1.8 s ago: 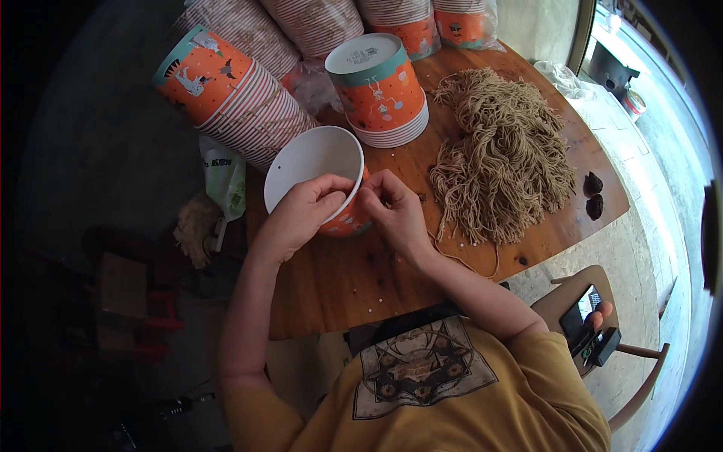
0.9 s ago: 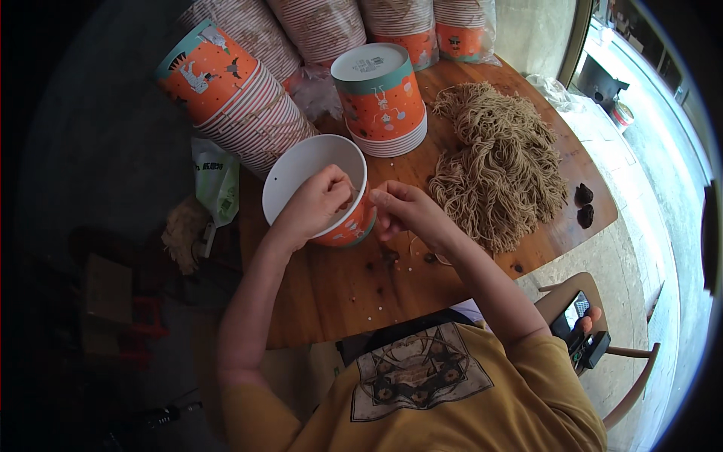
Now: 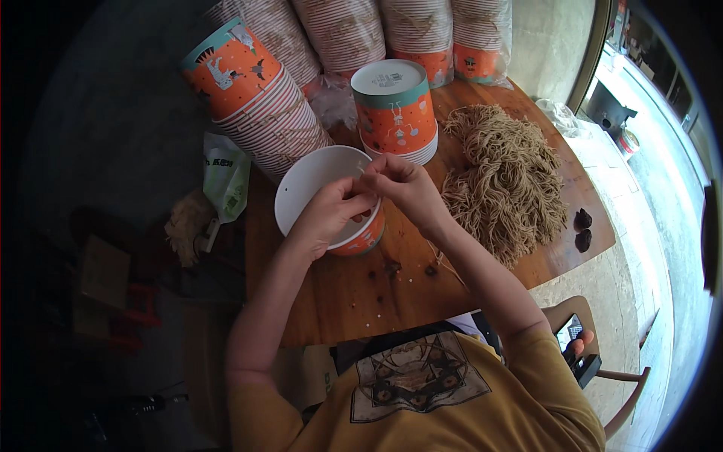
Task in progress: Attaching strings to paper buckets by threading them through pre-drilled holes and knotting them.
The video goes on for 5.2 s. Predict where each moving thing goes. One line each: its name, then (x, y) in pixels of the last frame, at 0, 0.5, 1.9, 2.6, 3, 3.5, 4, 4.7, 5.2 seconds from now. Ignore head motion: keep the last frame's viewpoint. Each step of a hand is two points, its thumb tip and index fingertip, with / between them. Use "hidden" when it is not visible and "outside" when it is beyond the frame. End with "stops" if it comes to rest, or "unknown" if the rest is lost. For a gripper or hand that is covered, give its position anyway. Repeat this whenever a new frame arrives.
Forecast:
orange paper bucket with white inside: (330, 200) (332, 201) (349, 202) (340, 204) (346, 202) stops
tan twine string: (364, 172) (370, 161) (404, 181) (393, 181) (389, 168) (405, 176) (402, 186) stops
left hand: (372, 197)/(377, 196) (366, 164)/(371, 167) (396, 185)/(401, 186) (382, 181)/(385, 183) (394, 179)/(398, 181) (400, 182)/(405, 184) (397, 185)/(405, 183) (395, 199)/(394, 184) (393, 197)/(392, 177)
right hand: (367, 178)/(367, 180) (372, 160)/(371, 158) (405, 187)/(402, 175) (417, 161)/(415, 154) (392, 155)/(391, 150) (415, 156)/(415, 150) (405, 214)/(414, 205) (410, 189)/(412, 180) (405, 199)/(414, 193)

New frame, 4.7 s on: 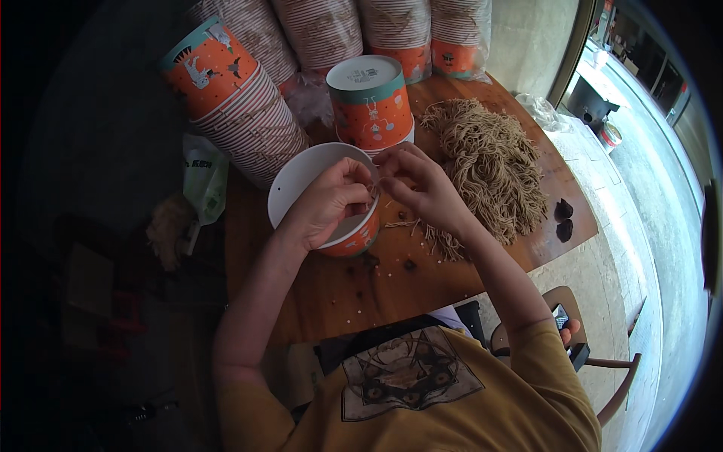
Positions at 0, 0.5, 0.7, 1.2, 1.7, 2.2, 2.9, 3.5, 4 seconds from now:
left hand: (370, 193)/(369, 179) (368, 191)/(367, 171) (363, 186)/(369, 169) (365, 192)/(362, 184) (367, 185)/(363, 174) (368, 180)/(364, 166) (373, 189)/(368, 161) (373, 189)/(370, 164) (371, 189)/(373, 170)

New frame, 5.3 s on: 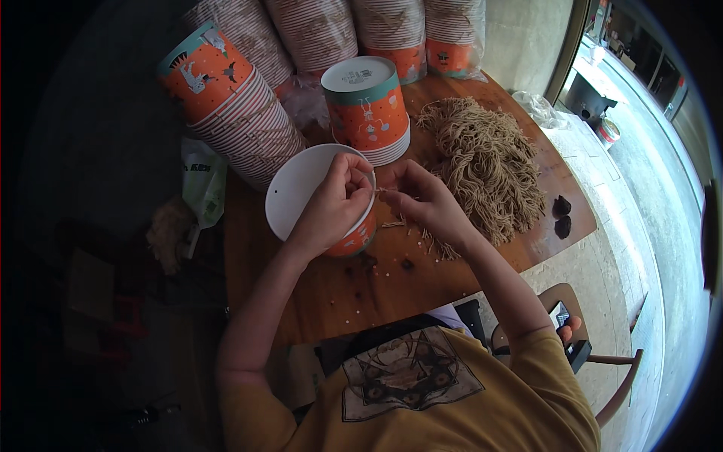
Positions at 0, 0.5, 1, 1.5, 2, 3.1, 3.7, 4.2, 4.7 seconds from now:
orange paper bucket with white inside: (322, 200) (324, 200) (325, 199) (324, 199) (324, 199) (323, 198) (321, 202) (313, 202) (288, 208)
tan twine string: (378, 191) (383, 194) (383, 197) (384, 195) (388, 194) (379, 193) (386, 195) (368, 201) (350, 220)
left hand: (368, 190)/(368, 172) (378, 200)/(375, 191) (376, 198)/(376, 192) (373, 197)/(372, 191) (373, 197)/(372, 191) (370, 195)/(363, 183) (361, 205)/(351, 189) (368, 222)/(368, 199) (330, 226)/(333, 198)
right hand: (386, 197)/(386, 185) (390, 195)/(390, 187) (386, 202)/(392, 194) (389, 196)/(390, 194) (402, 186)/(399, 187) (389, 195)/(390, 198) (395, 187)/(395, 199) (373, 203)/(364, 197) (375, 204)/(362, 208)

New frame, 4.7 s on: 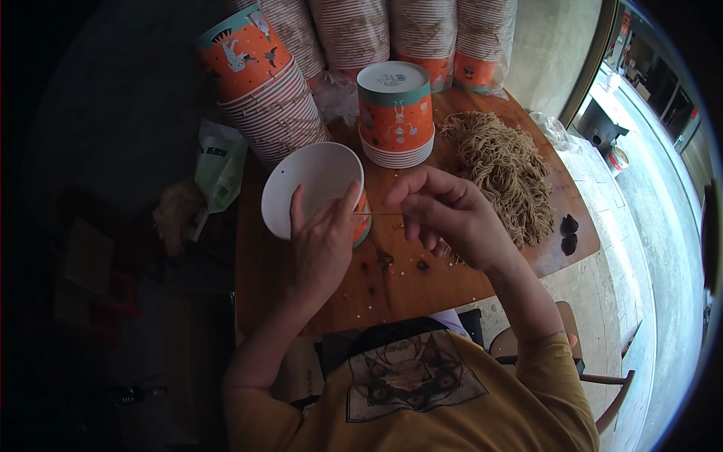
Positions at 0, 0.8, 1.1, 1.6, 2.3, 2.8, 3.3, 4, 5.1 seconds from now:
orange paper bucket with white inside: (316, 195) (327, 191) stops
tan twine string: (378, 214) (403, 149) (365, 164) (363, 176) (362, 176) (354, 180) (346, 180) (336, 180) (372, 161)
left hand: (353, 219)/(359, 192) (280, 178)/(281, 177) (263, 172)/(274, 151) (366, 203)/(372, 188) (374, 226)/(370, 226) (356, 208)/(351, 191) (356, 210)/(357, 192) (357, 208)/(364, 190) (345, 171)/(347, 178)
right hand: (412, 198)/(398, 201) (509, 149)/(491, 135) (457, 170)/(452, 165) (409, 210)/(409, 202) (393, 230)/(397, 224) (382, 206)/(389, 205) unknown

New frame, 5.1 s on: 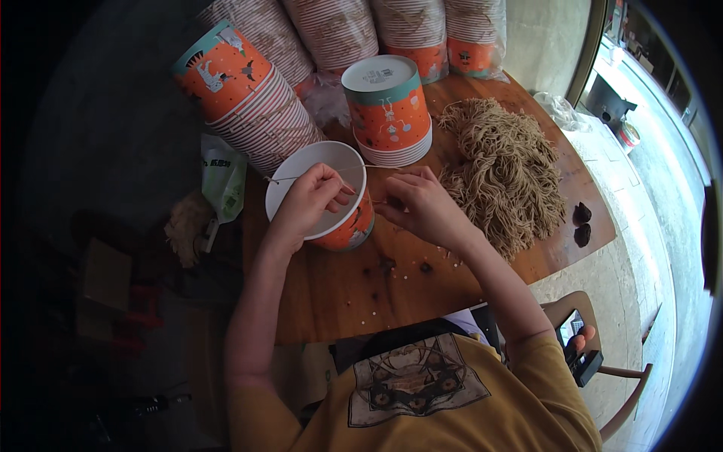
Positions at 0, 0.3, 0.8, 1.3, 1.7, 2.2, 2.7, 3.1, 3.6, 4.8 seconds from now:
orange paper bucket with white inside: (320, 197) (318, 197) (324, 199) (332, 200) stops
tan twine string: (364, 166) (354, 170) (341, 188) (362, 185) (370, 174) (363, 174) (363, 176) (378, 182) (383, 172) (378, 168)
left hand: (338, 178)/(340, 185) (349, 167)/(353, 173) (370, 185)/(374, 182) (376, 192)/(387, 190) (379, 188)/(389, 184) (381, 180)/(386, 175) (378, 177)/(381, 178) (384, 185)/(395, 188) (386, 181)/(395, 184) (379, 172)/(386, 170)
right hand: (381, 209)/(386, 198) (372, 193)/(376, 187) (357, 183)/(358, 179) (359, 174)/(366, 170) (376, 166)/(382, 170) (376, 173)/(378, 173) (371, 178)/(374, 175) (375, 171)/(378, 171) (408, 185)/(405, 171) (394, 181)/(394, 184)

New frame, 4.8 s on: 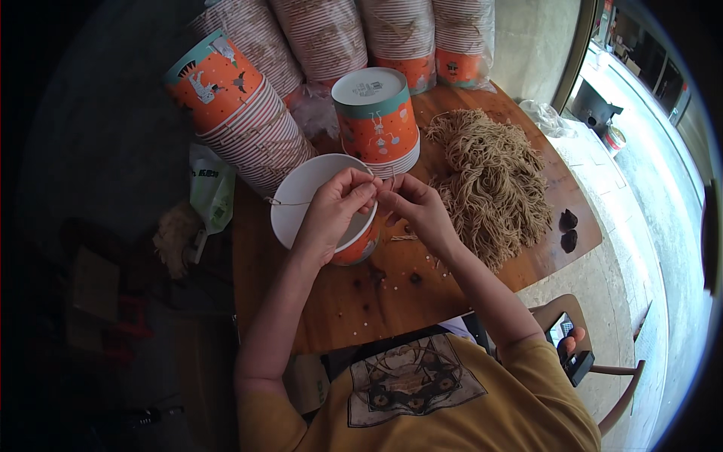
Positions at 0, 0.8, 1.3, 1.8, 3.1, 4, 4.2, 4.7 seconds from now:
tan twine string: (368, 181) (374, 180) (379, 184) (388, 185) (372, 212) (361, 209) stops
left hand: (369, 185)/(375, 183) (378, 188)/(367, 178) (387, 188)/(390, 188) (392, 188)/(395, 190) (377, 215)/(374, 190) (363, 236)/(360, 211) (363, 228)/(356, 205) (360, 208)/(356, 189)
right hand: (384, 193)/(383, 197) (379, 157)/(369, 164) (374, 158)/(365, 165) (402, 196)/(403, 200) (393, 211)/(396, 203) (379, 219)/(386, 213) (379, 222)/(381, 212) (380, 214)/(383, 205)

